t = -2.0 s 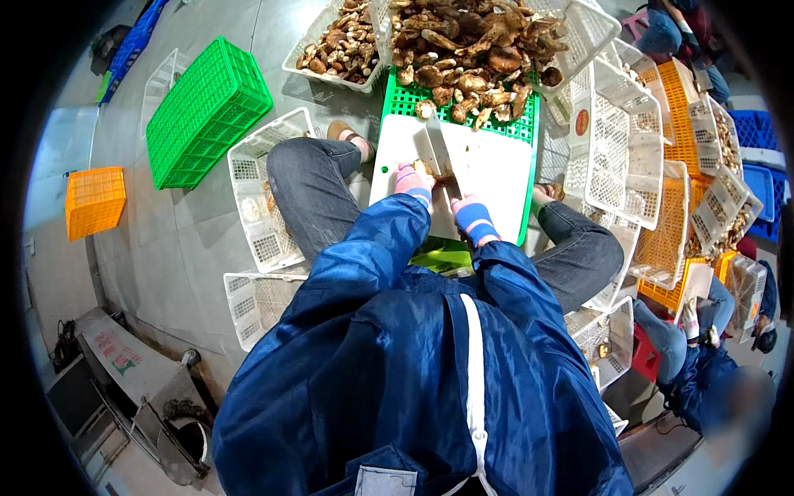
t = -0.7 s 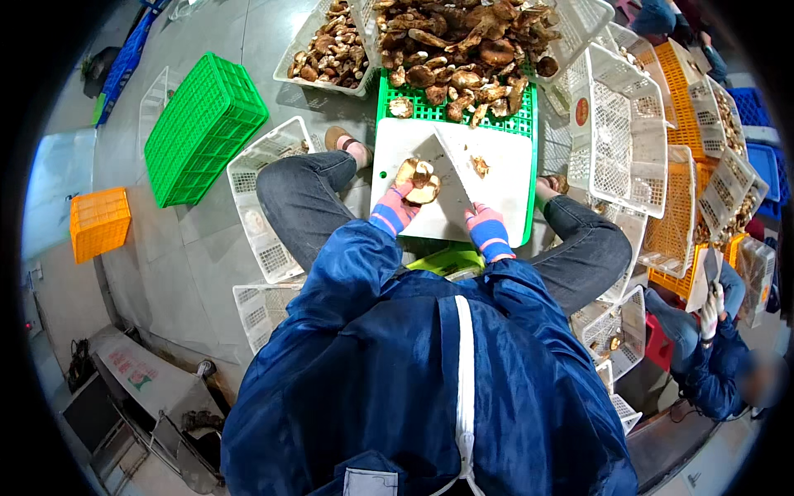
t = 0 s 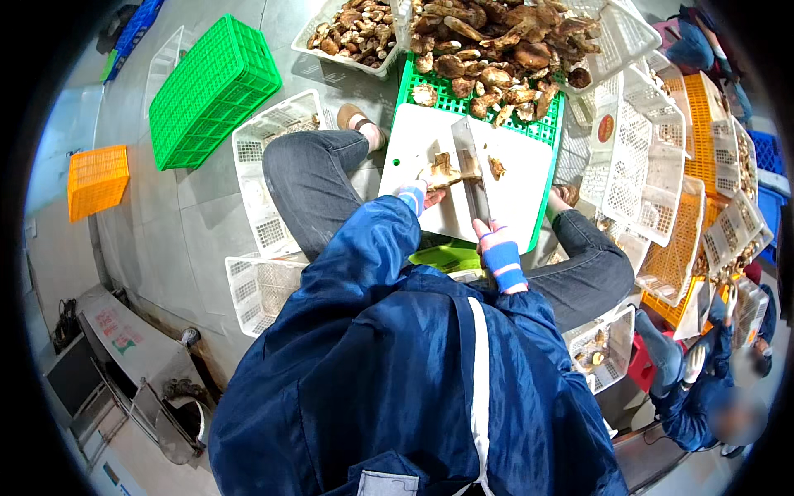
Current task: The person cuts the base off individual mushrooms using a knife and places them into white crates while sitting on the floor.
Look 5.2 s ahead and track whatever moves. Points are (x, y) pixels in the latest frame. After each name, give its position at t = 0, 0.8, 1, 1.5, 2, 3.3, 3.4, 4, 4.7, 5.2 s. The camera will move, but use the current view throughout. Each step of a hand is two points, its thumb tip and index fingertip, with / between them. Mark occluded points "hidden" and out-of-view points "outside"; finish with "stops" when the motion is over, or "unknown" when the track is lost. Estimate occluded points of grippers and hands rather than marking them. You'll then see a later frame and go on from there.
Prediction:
steel cleaver: (469, 167) (466, 173) (463, 170) (459, 144) (442, 175) (523, 181) (512, 176) (497, 174) (516, 175) (520, 179)
brown mushroom with thick stem: (440, 172) (439, 171) (438, 171) (443, 174) (439, 177) (451, 157) (450, 146) (450, 161) (463, 177) (463, 173)
left hand: (431, 178)/(433, 177) (435, 177)/(437, 178) (435, 177)/(437, 177) (430, 175)/(435, 185) (431, 171)/(435, 188) (456, 171)/(459, 155) (458, 160)/(457, 143) (441, 168)/(454, 146) (457, 175)/(464, 151) (458, 167)/(467, 148)
right hand: (476, 222)/(481, 232) (472, 223)/(476, 231) (469, 218)/(472, 225) (468, 202)/(475, 211) (460, 228)/(467, 224) (512, 218)/(511, 227) (506, 221)/(504, 223) (496, 218)/(497, 218) (508, 214)/(505, 223) (509, 213)/(507, 219)

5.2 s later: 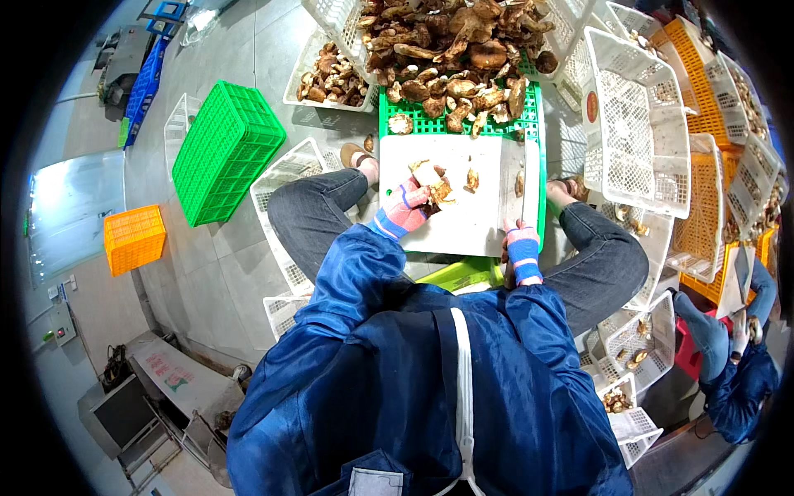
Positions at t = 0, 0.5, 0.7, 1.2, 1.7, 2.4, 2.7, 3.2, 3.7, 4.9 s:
steel cleaver: (512, 182) (514, 182) (509, 179) (455, 195) (460, 167) (437, 219) (446, 224) (443, 207) (509, 175) (531, 170)
brown mushroom with thick stem: (435, 193) (442, 210) (453, 205) (443, 200) (441, 206) (405, 200) (408, 195) (399, 196) (405, 197) hidden
small brown mushroom trimming: (471, 180) (471, 180) (471, 180) (471, 180) (471, 180) (471, 180) (471, 180) (471, 180) (471, 180) (465, 157)
left hand: (426, 189)/(437, 167) (437, 199)/(435, 182) (459, 207)/(452, 186) (453, 196)/(443, 191) (432, 195)/(433, 188) (415, 205)/(407, 204) (418, 200)/(414, 201) (411, 201)/(408, 202) (413, 207)/(405, 203) (451, 162)/(452, 149)
right hand: (507, 220)/(508, 225) (507, 218)/(508, 225) (506, 221)/(510, 227) (475, 230)/(474, 231) (477, 220)/(480, 216) (475, 250)/(480, 243) (483, 252)/(486, 243) (476, 242)/(484, 242) (511, 218)/(513, 229) (524, 212)/(522, 219)

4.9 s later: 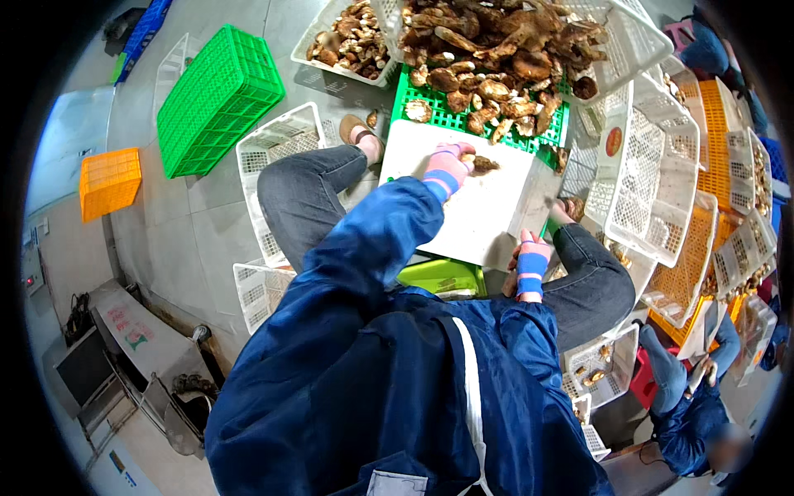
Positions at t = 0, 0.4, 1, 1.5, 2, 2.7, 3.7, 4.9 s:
steel cleaver: (542, 190) (542, 193) (550, 206) (553, 197) (550, 199) (541, 181) (570, 177) (530, 189)
brown mushroom with thick stem: hidden (434, 206) (434, 206) (434, 206) (434, 206) (434, 206) (646, 296) hidden
round pale mushroom piece: (418, 112) (418, 112) (418, 112) (418, 112) (439, 108) hidden hidden hidden
left hand: (466, 163)/(469, 150) (243, 166)/(241, 157) (367, 126)/(362, 108) (376, 119)/(376, 118) (420, 123)/(440, 114) (282, 163)/(261, 132) (643, 312)/(650, 273) (541, 114)/(530, 95)
right hand: (526, 230)/(521, 234) (530, 230)/(524, 235) (530, 245)/(523, 260) (534, 237)/(527, 249) (533, 237)/(524, 249) (524, 220)/(521, 224) (505, 218)/(499, 220) (509, 226)/(504, 228)

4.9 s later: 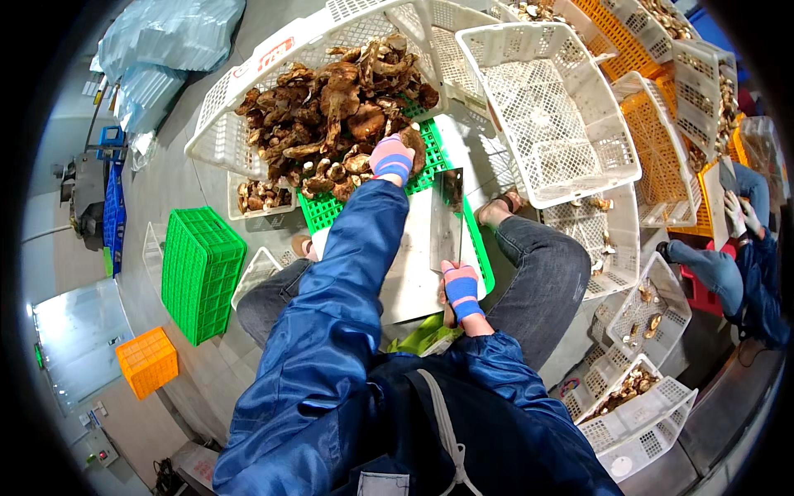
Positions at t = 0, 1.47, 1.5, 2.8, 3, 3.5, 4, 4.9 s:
steel cleaver: (447, 218) (437, 232) (438, 232) stops
large mushroom with curved stem: (411, 146) (417, 283) (417, 283) (386, 297) (388, 288) (381, 276) (361, 272) (363, 258)
left hand: (412, 150)/(396, 141) (424, 298)/(400, 271) (423, 297)/(401, 270) (392, 296)/(383, 279) (390, 283)/(382, 275) (389, 272)/(381, 258) (361, 289)/(335, 260) (358, 268)/(371, 262)
right hand: (446, 262)/(446, 265) (454, 275)/(458, 272) stops

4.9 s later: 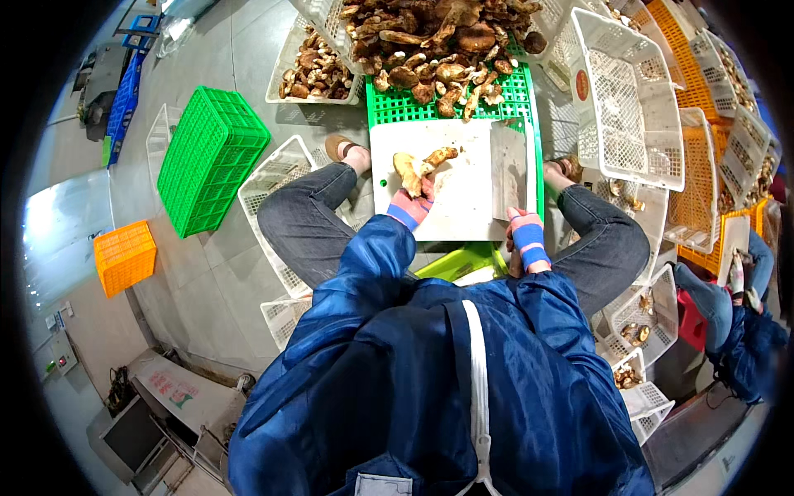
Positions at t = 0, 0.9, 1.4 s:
large mushroom with curved stem: (419, 167) (430, 129) (430, 199)
left hand: (410, 177)/(427, 173) (419, 127)/(414, 113) (418, 191)/(423, 192)

